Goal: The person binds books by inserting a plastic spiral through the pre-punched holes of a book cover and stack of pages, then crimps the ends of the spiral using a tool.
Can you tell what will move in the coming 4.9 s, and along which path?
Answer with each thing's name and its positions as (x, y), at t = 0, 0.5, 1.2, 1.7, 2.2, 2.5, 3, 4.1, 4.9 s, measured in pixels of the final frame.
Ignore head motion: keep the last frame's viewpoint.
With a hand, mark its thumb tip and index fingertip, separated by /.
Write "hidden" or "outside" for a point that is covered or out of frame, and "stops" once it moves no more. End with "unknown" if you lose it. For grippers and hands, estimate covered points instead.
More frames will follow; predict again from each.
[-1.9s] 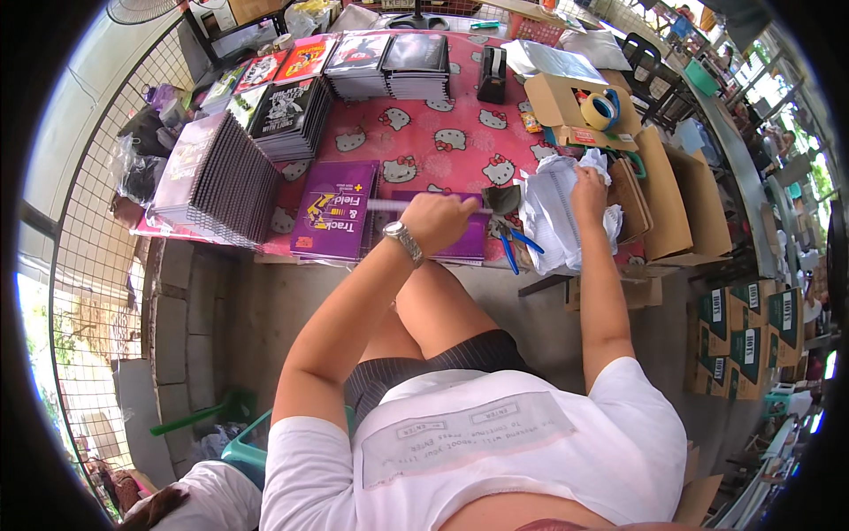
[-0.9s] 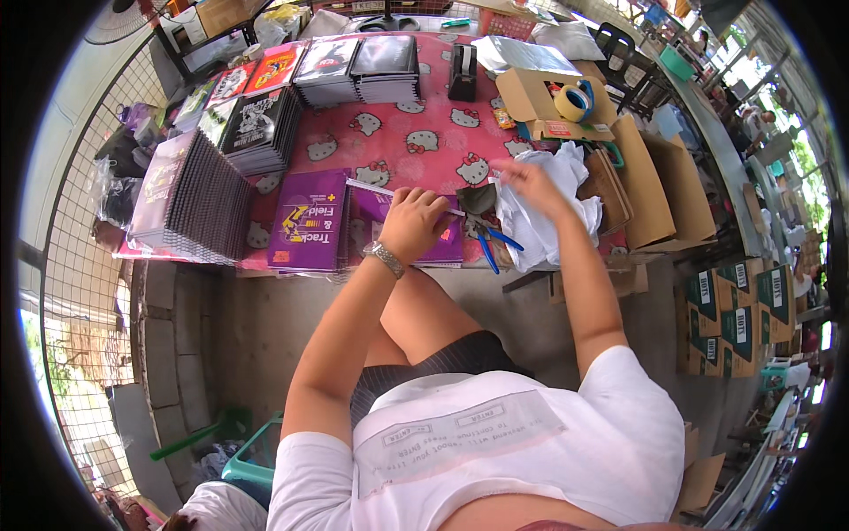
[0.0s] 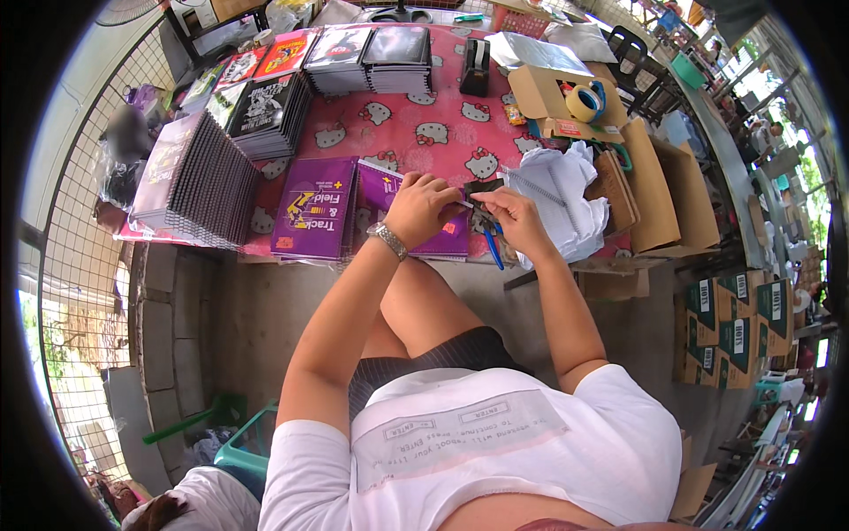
purple Track & Field notebook: (411, 196) (411, 194) (411, 199) (410, 195) (421, 203) (422, 202) (429, 206) (433, 214) (442, 226)
olive-green rubber grip pad: (482, 190) (482, 190) (482, 190) (478, 195) (488, 218) (467, 212) (481, 211) (451, 191) (446, 189)
thin spiral binding coil: (511, 219) (511, 223) (515, 228) (502, 241) (501, 258) (500, 250) (500, 244) (489, 229) (475, 224)
left hand: (457, 210)/(456, 200) (458, 207)/(461, 194) (460, 215)/(465, 200) (441, 214)/(431, 196) (448, 232)/(438, 213) (449, 232)/(439, 212) (451, 230)/(442, 205) (434, 216)/(425, 191) (414, 213)/(401, 194)
right hand: (488, 204)/(476, 197) (480, 213)/(476, 195) (479, 203)/(486, 185) (475, 204)/(485, 192) (496, 225)/(495, 219) (490, 220)/(483, 211) (492, 221)/(480, 212) (471, 193)/(462, 186) (454, 195)/(437, 191)

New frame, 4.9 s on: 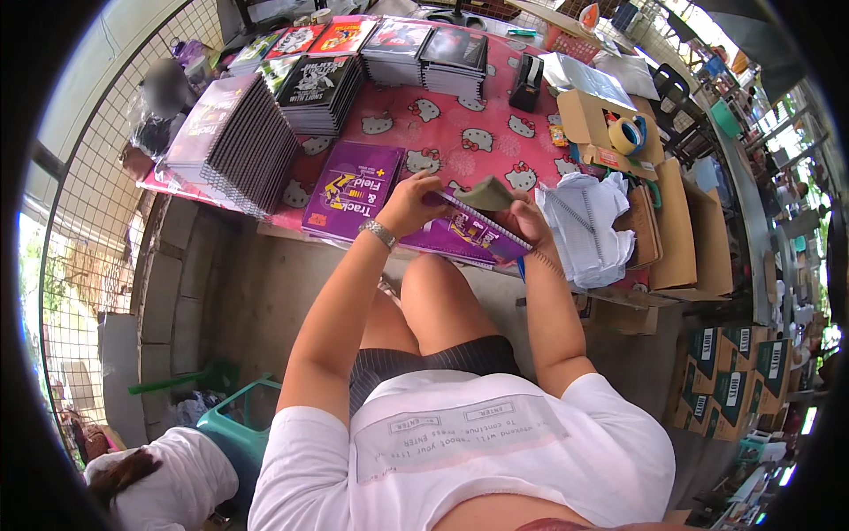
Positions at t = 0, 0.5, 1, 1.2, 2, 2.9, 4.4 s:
purple Track & Field notebook: (475, 230) (473, 226) (473, 223) (470, 217) (463, 219) (398, 176) (356, 192)
purple Track & Field notebook: (440, 231) (440, 231) (440, 231) (440, 231) (440, 231) (440, 231) (462, 206)
blue-handled pliers: (521, 265) (521, 265) (521, 265) (525, 255) (461, 259) (512, 239) (549, 256)
olive-green rubber grip pad: (487, 195) (461, 185) (460, 176) hidden hidden (499, 187) (499, 187)
thin spiral binding coil: (508, 234) (500, 224) (491, 215) (475, 181) (466, 189) (371, 145) hidden
left hand: (450, 213)/(441, 192) (448, 209)/(442, 189) (444, 201)/(436, 185) (438, 192)/(433, 184) (423, 212)/(417, 202) (340, 189)/(339, 180) (486, 215)/(492, 205)
right hand: (493, 202)/(477, 195) (488, 192)/(475, 186) (473, 186)/(469, 183) (504, 212)/(507, 199) (456, 256)/(470, 222) (495, 240)/(503, 223) (571, 188)/(561, 180)

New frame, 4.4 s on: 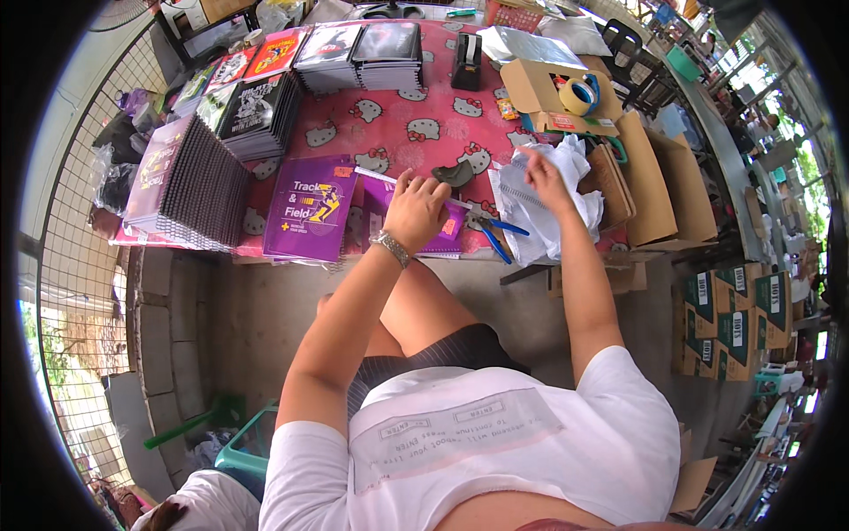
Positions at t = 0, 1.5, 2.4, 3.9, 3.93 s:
purple Track & Field notebook: (411, 202) (406, 206) (393, 212) (403, 228) (401, 227)
olive-green rubber grip pad: (454, 174) (454, 174) (454, 174) (468, 227) (465, 228)
thin spiral binding coil: (531, 179) (507, 220) (502, 224) (499, 258) (498, 257)
left hand: (442, 205)/(446, 194) (452, 210)/(454, 199) (457, 216)/(459, 203) (450, 249)/(447, 227) (449, 249)/(446, 227)
right hand: (528, 160)/(516, 154) (476, 217)/(477, 206) (470, 217)/(476, 204) (483, 242)/(458, 222) (486, 244)/(458, 223)

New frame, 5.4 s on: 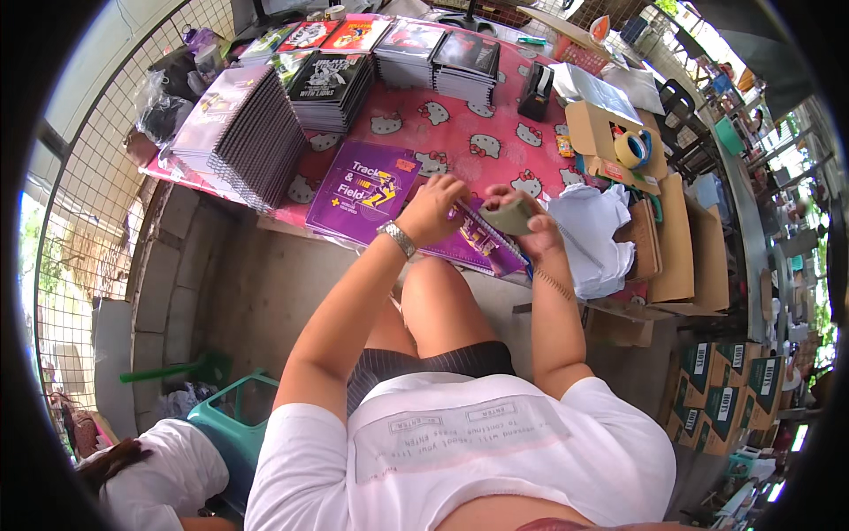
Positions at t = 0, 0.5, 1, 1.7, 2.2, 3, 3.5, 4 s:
purple Track & Field notebook: (478, 234) (487, 242) (483, 253) (482, 236) (468, 217) (471, 210) (365, 194) (359, 194)
blue-handled pliers: (529, 268) hidden hidden hidden (529, 254) (453, 250) (541, 256) (541, 256)
olive-green rubber grip pad: (508, 215) (490, 214) (492, 218) (504, 188) hidden hidden (507, 195) (507, 195)
thin spiral binding coil: (525, 262) (525, 254) (508, 261) (491, 224) (468, 180) (474, 190) hidden hidden
left hand: (459, 218)/(464, 200) (464, 224)/(458, 204) (459, 231)/(457, 210) (454, 219)/(445, 202) (434, 200)/(426, 198) (428, 209)/(432, 197) (408, 164)/(415, 157) (467, 262)/(478, 254)
right hand: (520, 224)/(493, 202) (508, 226)/(481, 206) (501, 226)/(474, 208) (493, 194)/(501, 175) (523, 261)/(539, 243) (460, 246)/(450, 235) (552, 235)/(559, 223) (571, 228)/(571, 216)

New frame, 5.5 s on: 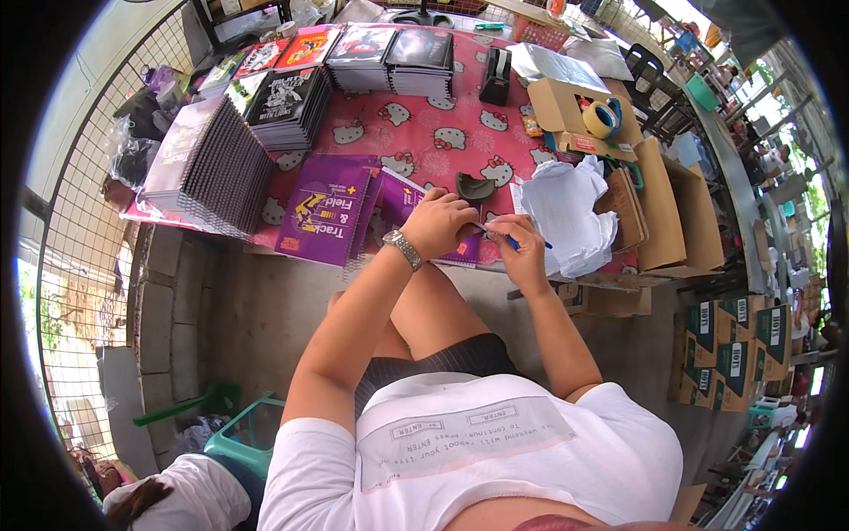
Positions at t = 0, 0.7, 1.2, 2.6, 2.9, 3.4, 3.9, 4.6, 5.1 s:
purple Track & Field notebook: (424, 210) (421, 214) (422, 211) (443, 221) (442, 221) (445, 227) (446, 225) (442, 235) (433, 238)
olive-green rubber grip pad: (475, 186) (475, 186) (469, 185) (487, 236) (500, 232) (494, 221) (482, 224) (469, 229) (461, 235)
thin spiral binding coil: (511, 242) (512, 245) (511, 255) (518, 275) (509, 271) (510, 274) (510, 268) (506, 264) (493, 271)
left hand: (470, 228)/(472, 223) (473, 237)/(480, 222) (465, 243)/(469, 231) (470, 256)/(469, 225) (468, 255)/(467, 223) (452, 243)/(447, 223) (458, 243)/(450, 221) (452, 252)/(441, 228) (429, 253)/(430, 231)
right hand: (498, 235)/(489, 222) (494, 233)/(498, 211) (474, 202)/(479, 193) (520, 242)/(491, 225) (512, 239)/(486, 225) (513, 225)/(485, 215) (512, 229)/(485, 218) (502, 239)/(474, 217) (476, 259)/(452, 230)

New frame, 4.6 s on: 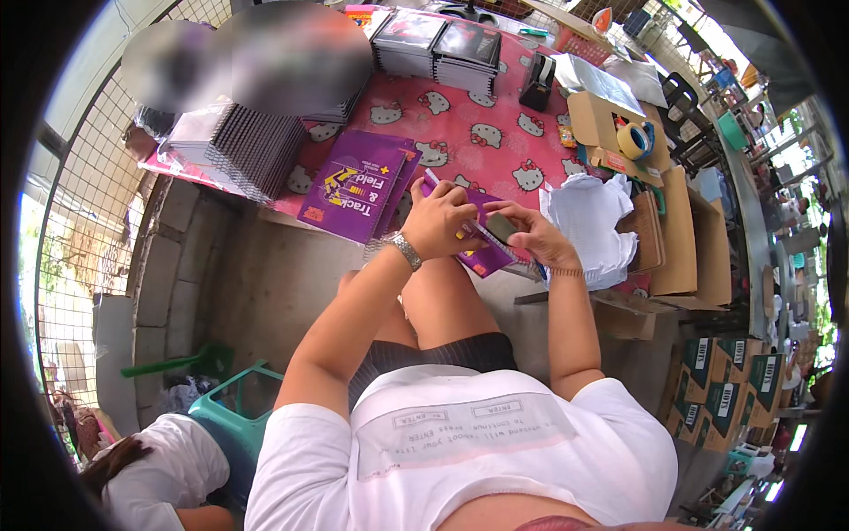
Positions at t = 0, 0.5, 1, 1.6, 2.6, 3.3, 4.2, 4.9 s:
purple Track & Field notebook: (471, 228) (463, 230) (463, 223) (457, 317) (475, 334) (475, 336) (468, 337) (467, 333)
olive-green rubber grip pad: (501, 227) (492, 231) (493, 214) (489, 322) (486, 312) (463, 329) (438, 318) (434, 311)
thin spiral binding coil: (531, 267) (518, 272) (519, 252) (503, 342) (522, 351) (506, 359) (488, 358) (481, 344)
left hand: (477, 247)/(470, 222) (455, 244)/(458, 223) (451, 225)/(440, 191) (448, 316)/(425, 291) (450, 330)/(433, 312) (447, 333)/(428, 319) (432, 330)/(422, 310) (431, 321)/(410, 299)
right hand: (531, 241)/(506, 215) (503, 257)/(483, 225) (507, 220)/(480, 200) (502, 324)/(468, 304) (508, 316)/(468, 292) (488, 349)/(453, 322) (461, 346)/(424, 318) (456, 329)/(421, 303)

